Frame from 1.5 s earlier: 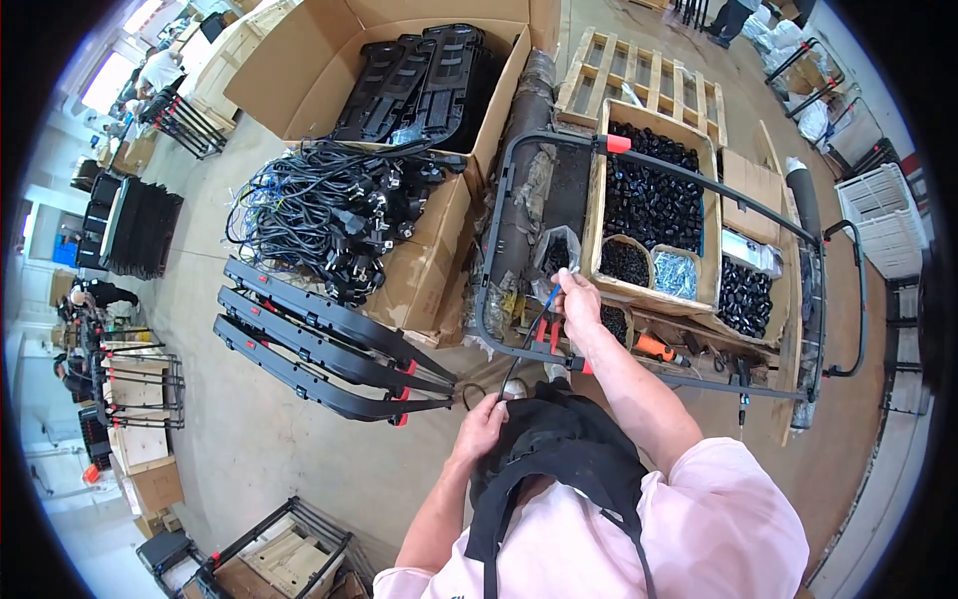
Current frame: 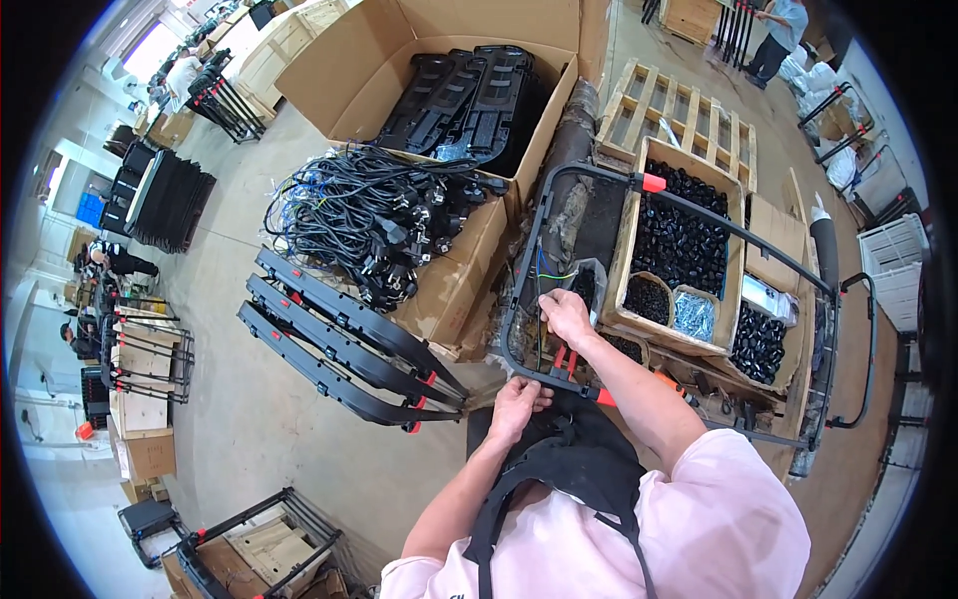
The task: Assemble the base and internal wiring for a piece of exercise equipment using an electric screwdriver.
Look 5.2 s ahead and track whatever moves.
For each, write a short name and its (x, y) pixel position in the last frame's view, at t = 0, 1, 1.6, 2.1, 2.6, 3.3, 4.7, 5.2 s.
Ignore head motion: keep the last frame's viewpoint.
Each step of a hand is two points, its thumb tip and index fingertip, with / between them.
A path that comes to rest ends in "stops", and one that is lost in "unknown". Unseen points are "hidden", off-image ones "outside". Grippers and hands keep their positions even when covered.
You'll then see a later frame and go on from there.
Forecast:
black power cord with colored wire ends: (537, 359) (542, 366) (545, 364) (543, 361) (547, 361) (548, 363) (533, 387) (521, 395)
left hand: (536, 381)/(540, 386) (539, 386)/(541, 391) (540, 383)/(543, 388) (539, 383)/(542, 387) (536, 379)/(534, 383) (536, 380)/(537, 390) (524, 399)/(533, 402) (519, 400)/(525, 404)
right hand: (541, 297)/(541, 308) (580, 301)/(585, 300) (583, 294)/(585, 292) (607, 365)/(605, 356) (562, 399)/(556, 398) (543, 382)/(534, 383) (530, 400)/(531, 389) (524, 402)/(516, 395)

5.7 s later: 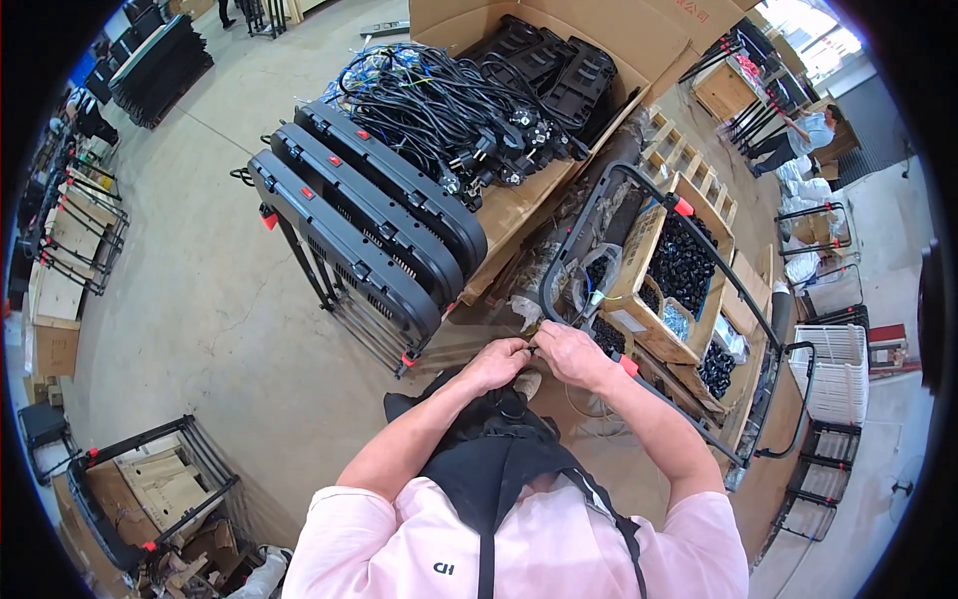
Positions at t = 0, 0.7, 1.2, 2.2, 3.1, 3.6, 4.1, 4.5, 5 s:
black power cord with colored wire ends: (534, 347) (543, 349) (543, 357) (560, 353) (577, 343) (580, 332) (573, 333) stops
red-handled pliers: (561, 328) (561, 328) (550, 329) (548, 395) (543, 389) (539, 370) (547, 367) (550, 365) (537, 362)
left hand: (527, 354)/(529, 359) (520, 363)/(518, 370) (523, 374)/(521, 381) (533, 363)/(537, 371) (542, 333)/(541, 348) (570, 310)/(556, 302) (577, 307)/(560, 302) stops
right hand: (543, 353)/(544, 347) (539, 378)/(539, 367) (542, 337)/(560, 336) (546, 418)/(565, 387) (531, 414)/(567, 373) (522, 392)/(558, 358) (527, 379)/(555, 354) (533, 380)/(562, 354) (519, 380)/(559, 352)

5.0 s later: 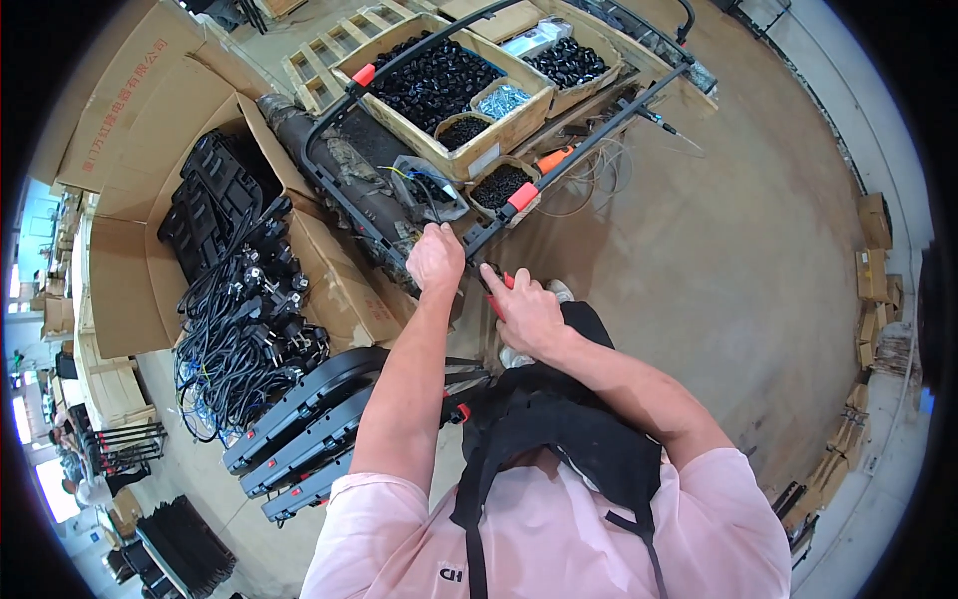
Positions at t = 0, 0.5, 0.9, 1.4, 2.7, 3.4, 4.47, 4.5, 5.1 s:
black power cord with colored wire ends: (469, 265) (477, 276) (483, 259) (478, 253) (486, 254) stops
red-handled pliers: (497, 291) (508, 280) (537, 243) (483, 243) (482, 235) stops
black vented plastic cover: hidden hidden hidden (236, 160) (217, 121) (379, 193) (371, 193) stops
left hand: (447, 224)/(441, 240) (447, 227)/(441, 242) (448, 227)/(443, 245) (451, 240)/(446, 255) (226, 163)/(230, 177) (437, 269)/(404, 276) (561, 244)/(559, 243) (556, 239)/(554, 238) (529, 200)/(504, 187)
right hand: (512, 314)/(492, 265) (531, 304)/(507, 273) (541, 272)/(541, 260) (482, 277)/(488, 277) (539, 190)/(530, 192) (410, 196)/(401, 203) (586, 210)/(595, 221) (586, 211)/(595, 222) (544, 161)/(548, 169)

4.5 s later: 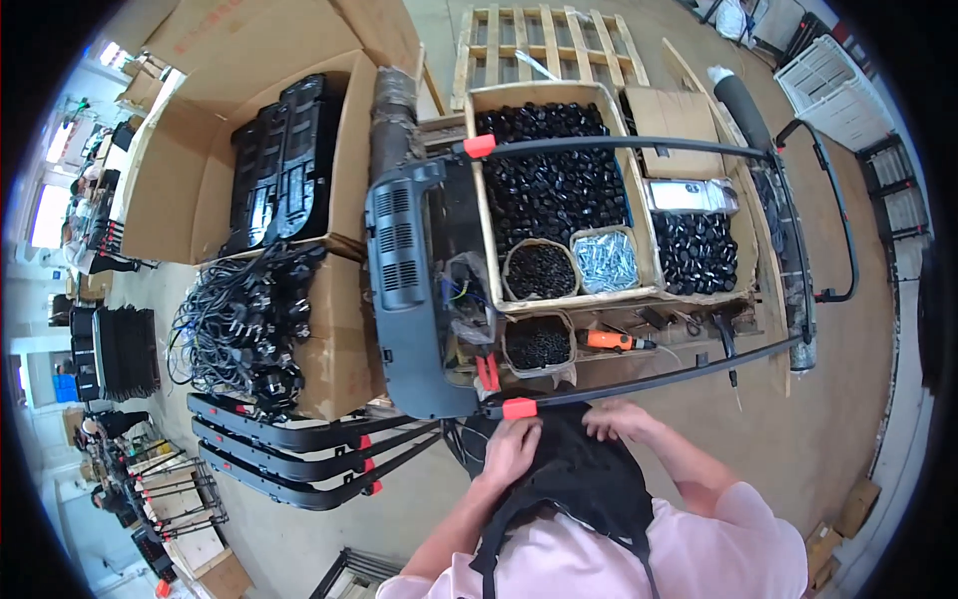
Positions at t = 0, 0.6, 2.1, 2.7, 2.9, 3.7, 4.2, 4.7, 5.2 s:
orange power screwdriver: (608, 340) (614, 323) (683, 422) (605, 382) (566, 375) (413, 298) (387, 283) (365, 270) (360, 266)
handful of small black screws: hidden (542, 340) (531, 370) (511, 453) (491, 429) (438, 323) (424, 318) hidden hidden
left hand: (535, 434)/(536, 430) (558, 358)/(547, 331) (530, 350)/(544, 348) (502, 429)/(515, 418) (470, 402)/(485, 389) (417, 294)/(436, 288) (405, 294)/(421, 282) (376, 321)/(383, 309) (410, 311)/(397, 297)
right hand: (587, 417)/(588, 428) (607, 319)/(606, 327) (663, 438)/(658, 392) (572, 393)/(565, 341) (540, 386)/(531, 334) (432, 317)/(426, 268) unknown

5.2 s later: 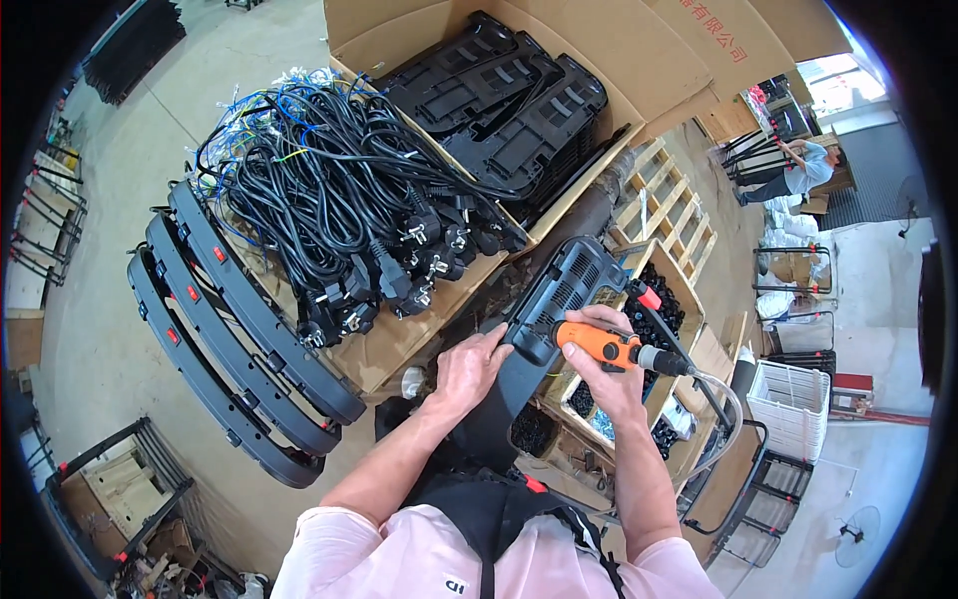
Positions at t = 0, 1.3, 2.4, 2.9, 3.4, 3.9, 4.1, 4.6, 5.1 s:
orange power screwdriver: (602, 344) (602, 363) (581, 531) (577, 532) (565, 509) (555, 505) (543, 511) (541, 506) (557, 511)
handful of small black screws: hidden (506, 434) (495, 494) (492, 494) (471, 480) (467, 482) (465, 483) stops
left hand: (509, 352)/(502, 328) (514, 413)/(531, 415) (495, 473)/(506, 478) (497, 472)/(511, 476) (482, 460)/(491, 466) (491, 446)/(506, 429) (492, 443)/(501, 428) (472, 465)/(478, 469) (464, 460)/(473, 467)
right hand: (567, 348)/(586, 312) (569, 367)/(590, 330) (555, 535)/(575, 511) (549, 534)/(571, 510) (538, 509)/(557, 484) (527, 507)/(542, 481) (519, 511)/(527, 489) (519, 507)/(523, 487) (527, 514)/(545, 485)

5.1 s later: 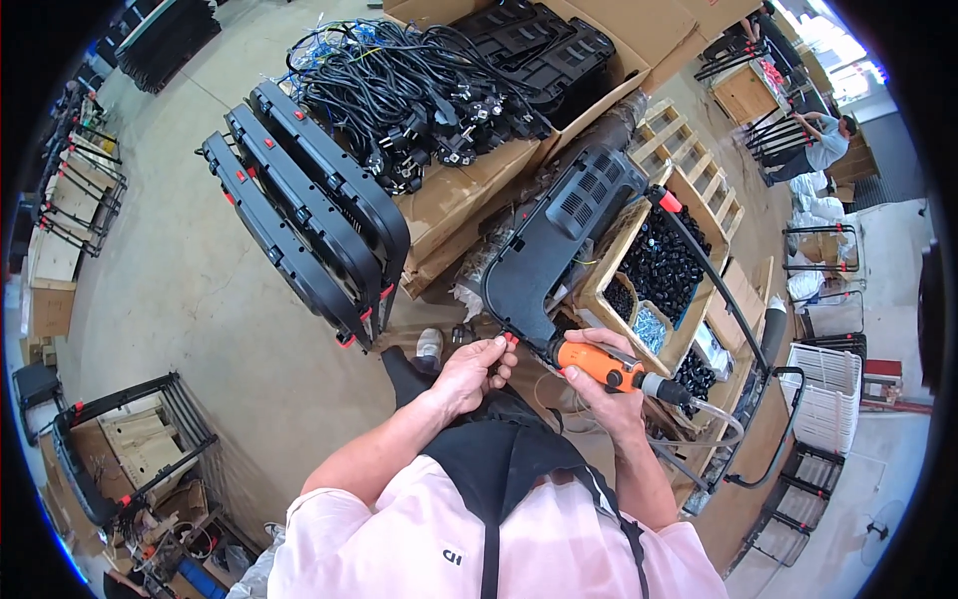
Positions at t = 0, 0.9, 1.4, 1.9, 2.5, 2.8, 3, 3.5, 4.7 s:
orange power screwdriver: (600, 367) (591, 365) (550, 349) (549, 344) (572, 340) (583, 330) (584, 326) (571, 275) (542, 254)
handful of small black screws: (494, 368) (504, 361) (498, 367) (493, 366) (492, 345) (504, 327) (505, 322) (517, 328) (494, 338)
left hand: (501, 340)/(510, 349) (510, 334)/(524, 340) (502, 343)/(518, 350) (494, 340)/(508, 348) (495, 313)/(504, 324) (505, 297)/(515, 304) (506, 291)/(517, 298) (522, 304)/(536, 310) (507, 311)/(518, 320)
right hand: (569, 371)/(586, 334) (558, 368)/(572, 331) (526, 352)/(531, 322) (522, 347)/(527, 322) (536, 347)/(545, 308) (547, 335)/(562, 296) (550, 329)/(567, 291) (539, 279)/(555, 244) (517, 270)/(517, 242)

